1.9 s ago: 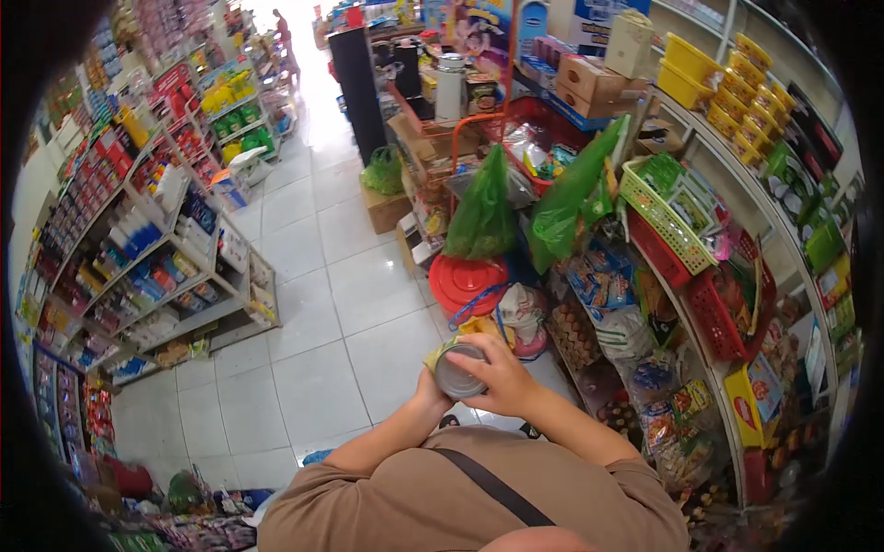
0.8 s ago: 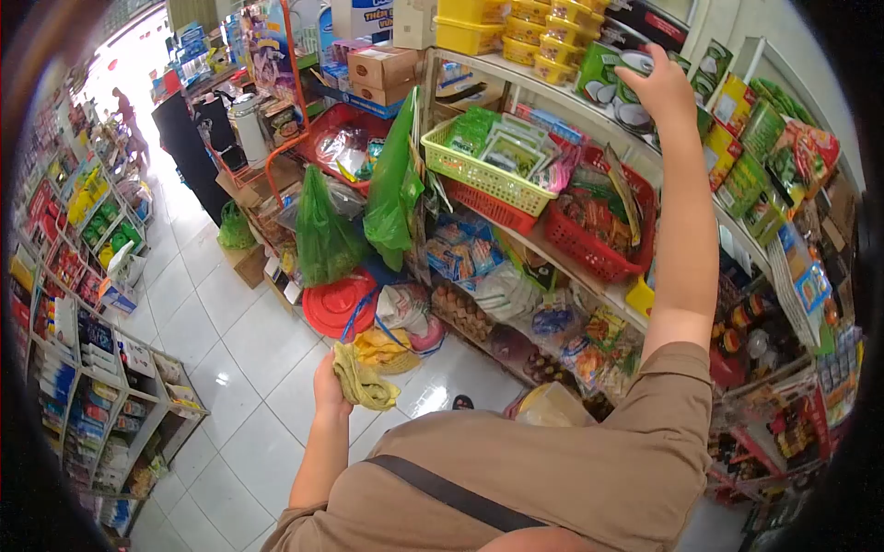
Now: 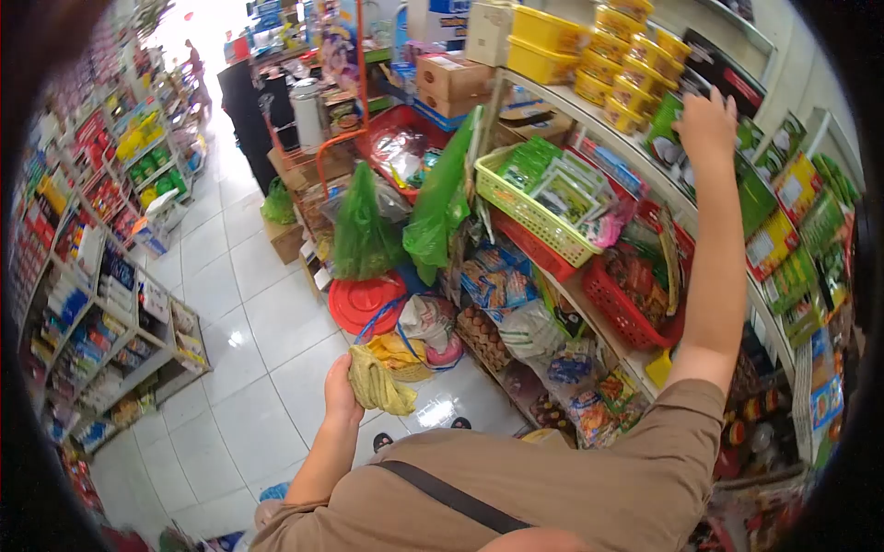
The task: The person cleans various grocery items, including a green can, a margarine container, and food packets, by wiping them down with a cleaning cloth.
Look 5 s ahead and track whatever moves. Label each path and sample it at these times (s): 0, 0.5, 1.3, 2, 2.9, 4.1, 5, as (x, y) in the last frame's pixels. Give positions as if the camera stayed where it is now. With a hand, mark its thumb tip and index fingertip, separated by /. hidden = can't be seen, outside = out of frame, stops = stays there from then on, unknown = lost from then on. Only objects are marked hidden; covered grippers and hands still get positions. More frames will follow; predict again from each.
yellow-green cleaning cloth: (378, 382) (365, 380) (309, 374) (344, 347) (332, 375) (324, 355) (331, 330)
green coconut milk can: (670, 134) (667, 134) (339, 393) (372, 363) (349, 420) (319, 383) (325, 386)
left hand: (346, 354)/(361, 350) (330, 357)/(347, 354) (332, 438)/(314, 370) (376, 404)/(319, 355) (357, 447)/(314, 404) (308, 387)/(323, 362) (371, 406)/(328, 364)
right hand: (681, 123)/(691, 106) (669, 132)/(673, 111) (340, 409)/(354, 385) (382, 331)/(366, 329) (361, 378)/(345, 376) (367, 425)/(346, 427) (366, 356)/(343, 323)

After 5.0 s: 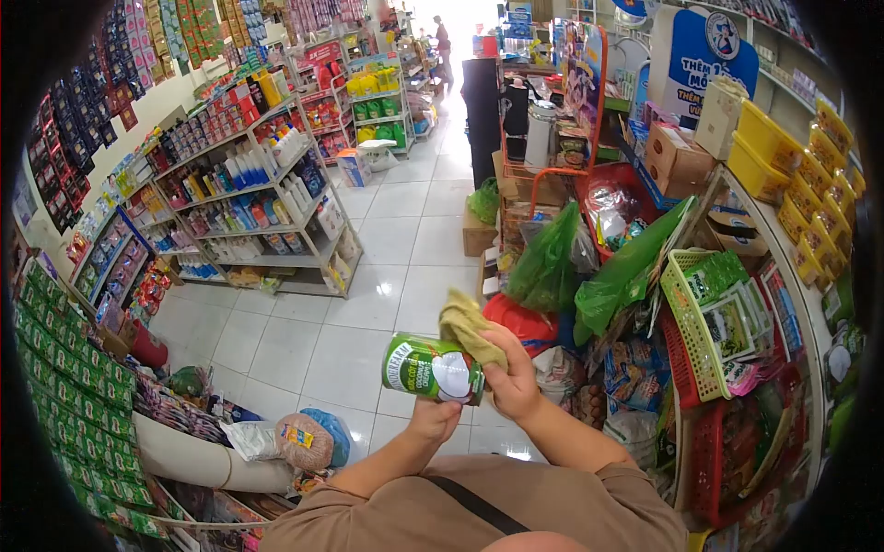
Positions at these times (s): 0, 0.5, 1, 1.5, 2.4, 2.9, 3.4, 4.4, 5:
yellow-green cleaning cloth: (470, 328) (486, 396) (476, 385) (450, 367) (478, 266) (483, 256) (493, 307) (490, 303) (439, 307)
green coconut milk can: (432, 368) (442, 382) (434, 378) (458, 317) (507, 300) (493, 291) (680, 300) (838, 283) (837, 293)
left hand: (456, 406)/(449, 354) (479, 392)/(458, 346) (464, 403)/(439, 351) (461, 357)/(471, 323) (460, 286)/(479, 275) (462, 289)/(477, 258) (484, 312)/(496, 294) (488, 301)/(493, 284) (441, 304)/(441, 287)
right hand: (483, 367)/(483, 329) (495, 364)/(471, 359) (474, 361)/(454, 357) (463, 341)/(486, 285) (482, 297)/(533, 291) (467, 291)/(518, 287) (650, 283)/(735, 306) (831, 273)/(851, 260) (766, 134)/(787, 128)

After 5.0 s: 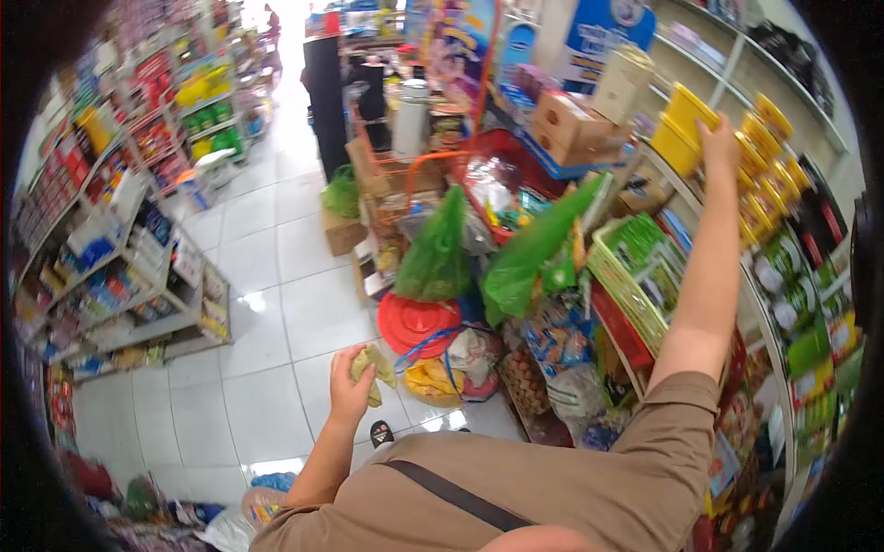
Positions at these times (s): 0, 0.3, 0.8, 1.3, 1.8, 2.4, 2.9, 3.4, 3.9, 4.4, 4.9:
yellow-green cleaning cloth: (370, 373) (351, 384) (390, 360) (377, 402) (370, 402) (455, 363) (463, 333) (430, 339) (455, 347) (477, 362) (469, 393)
yellow margarine tub: (693, 113) (694, 114) (686, 88) (403, 333) (408, 347) (392, 351) (417, 350) (432, 370) (427, 372) (433, 391) (415, 320)
left hand: (370, 368)/(362, 349) (350, 379)/(339, 362) (357, 341)/(379, 332) (348, 341)/(394, 319) (362, 361)/(399, 341) (365, 354)/(397, 335) (388, 344)/(416, 335) (416, 364)/(402, 321) (419, 381)/(409, 322) (424, 406)/(424, 341) (391, 350)/(371, 307)
right hand: (698, 118)/(718, 112) (703, 118)/(720, 117) (696, 133)/(715, 118) (446, 387)/(442, 359) (419, 400)/(436, 339) (469, 377)/(471, 348) (460, 360)/(464, 332) (427, 369)/(415, 348) (458, 321)/(445, 305) (469, 339)/(454, 338) (476, 358)/(474, 327)

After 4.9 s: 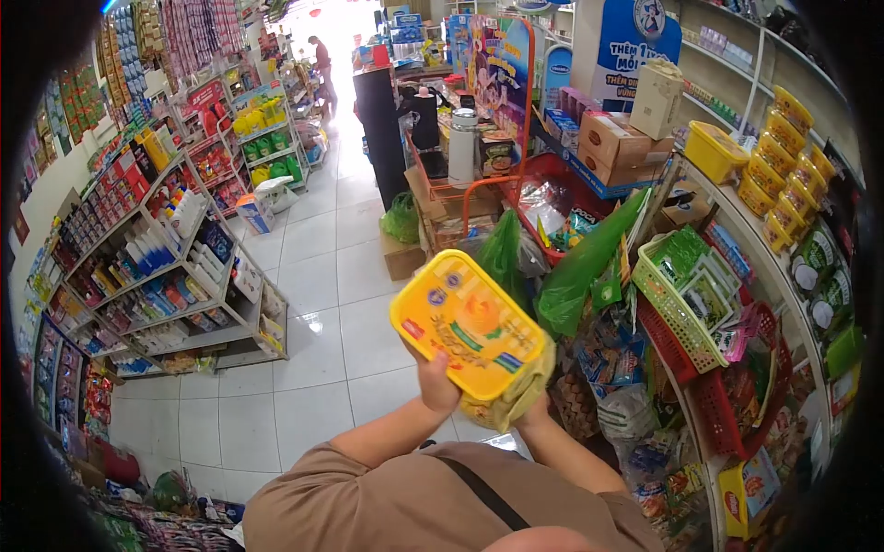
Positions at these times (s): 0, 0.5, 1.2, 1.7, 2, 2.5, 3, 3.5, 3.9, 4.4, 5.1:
yellow-green cleaning cloth: (514, 396) (576, 339) (491, 333) (509, 298) (486, 365) (499, 334) (511, 326) (499, 307) (509, 317) (541, 307) (501, 415)
yellow margarine tub: (467, 327) (492, 350) (465, 305) (474, 330) (489, 342) (477, 341) (467, 331) (464, 332) (463, 331) (485, 376) (494, 358)
left hand: (443, 351)/(427, 314) (415, 339)/(431, 267) (417, 332)/(454, 316) (444, 343)/(478, 332) (463, 362)/(448, 335) (461, 364)/(436, 327) (450, 351)/(425, 319) (442, 353)/(420, 323) (430, 353)/(412, 313) (431, 380)/(449, 337) (435, 360)/(471, 342)
right hand: (522, 362)/(522, 334) (573, 330)/(562, 299) (466, 366)/(473, 331) (511, 319)/(512, 293) (489, 371)/(484, 358) (501, 360)/(506, 343) (513, 340)/(523, 335) (490, 342)/(497, 308) (509, 352)/(507, 328) (554, 324)/(544, 305) (507, 351)/(498, 333)

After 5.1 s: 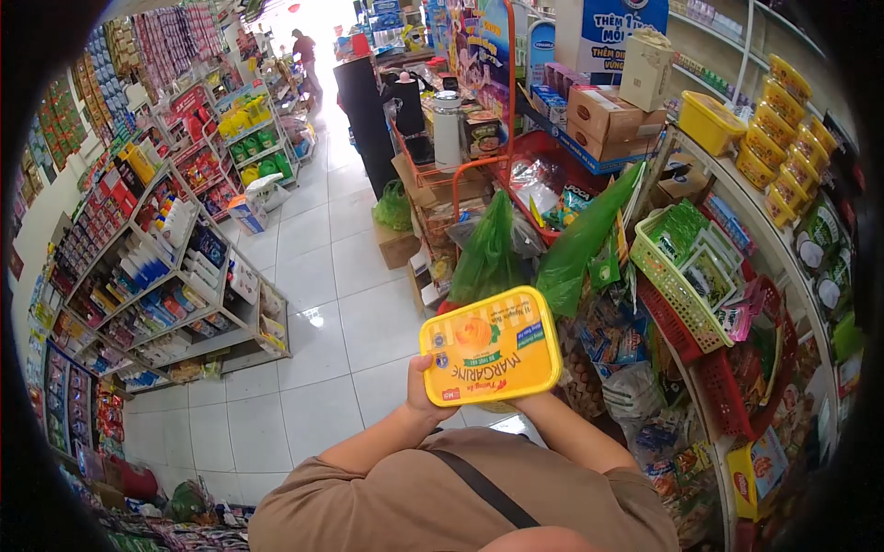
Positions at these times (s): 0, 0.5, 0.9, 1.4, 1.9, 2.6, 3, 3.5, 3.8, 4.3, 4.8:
yellow-green cleaning cloth: (500, 407) hidden hidden hidden (439, 366) (392, 361) (380, 372) (454, 386) (568, 381) (665, 416) (672, 417)
yellow margarine tub: (490, 348) (476, 373) (491, 379) (495, 383) (507, 366) (713, 96) stops
left hand: (427, 357)/(465, 334) (413, 352)/(470, 318) (444, 343)/(475, 345) (447, 336)/(468, 320) (428, 327)/(440, 324) (376, 341)/(379, 338) (367, 354)/(370, 351) (444, 366)/(453, 359) (555, 369)/(569, 364) (688, 246)/(680, 226) (660, 269)/(652, 249)
right hand: (502, 342)/(493, 322) (542, 382)/(574, 303) (540, 420)/(532, 389) (536, 423)/(536, 387) (545, 404)/(556, 361) (706, 119)/(725, 85) (698, 99)/(717, 65) (623, 212)/(632, 171) (550, 405)/(568, 368) (657, 431)/(671, 414) (664, 431)/(678, 413)

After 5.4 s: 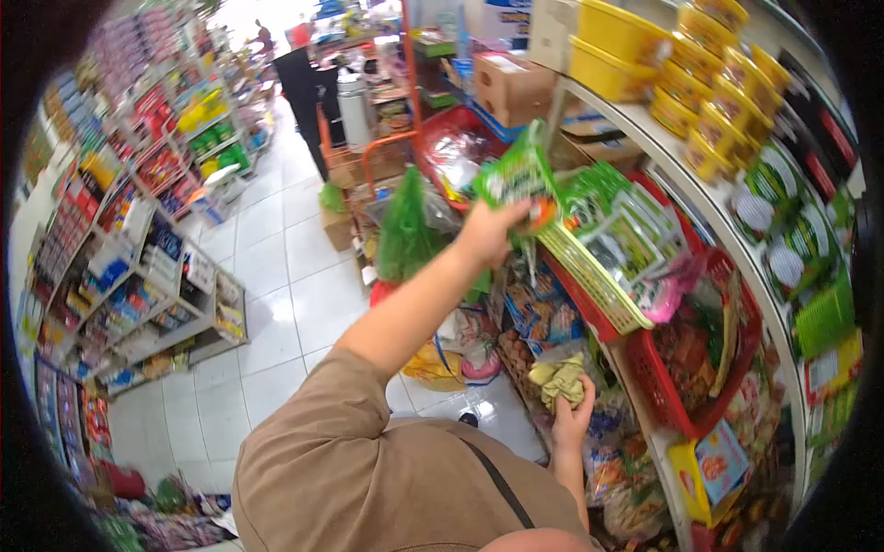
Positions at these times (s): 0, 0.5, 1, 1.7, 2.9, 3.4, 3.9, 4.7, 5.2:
yellow-green cleaning cloth: (559, 379) (403, 348) (251, 356) (217, 365) (201, 391) (190, 402) (199, 398) (345, 330) (530, 387)
green food packet: (519, 184) (387, 305) (236, 360) (199, 369) (194, 355) (199, 354) (209, 355) (339, 360) (504, 188)
left hand: (529, 201)/(533, 182) (362, 312)/(396, 297) (198, 371)/(247, 335) (181, 365)/(204, 344) (167, 369)/(205, 345) (167, 375)/(209, 353) (175, 373)/(217, 352) (312, 355)/(354, 332) (508, 205)/(511, 181)
right hand: (555, 398)/(571, 377) (405, 369)/(401, 347) (256, 379)/(246, 358) (225, 379)/(213, 358) (209, 401)/(198, 382) (197, 411)/(189, 392) (205, 407)/(196, 385) (338, 351)/(349, 321) (524, 401)/(538, 382)

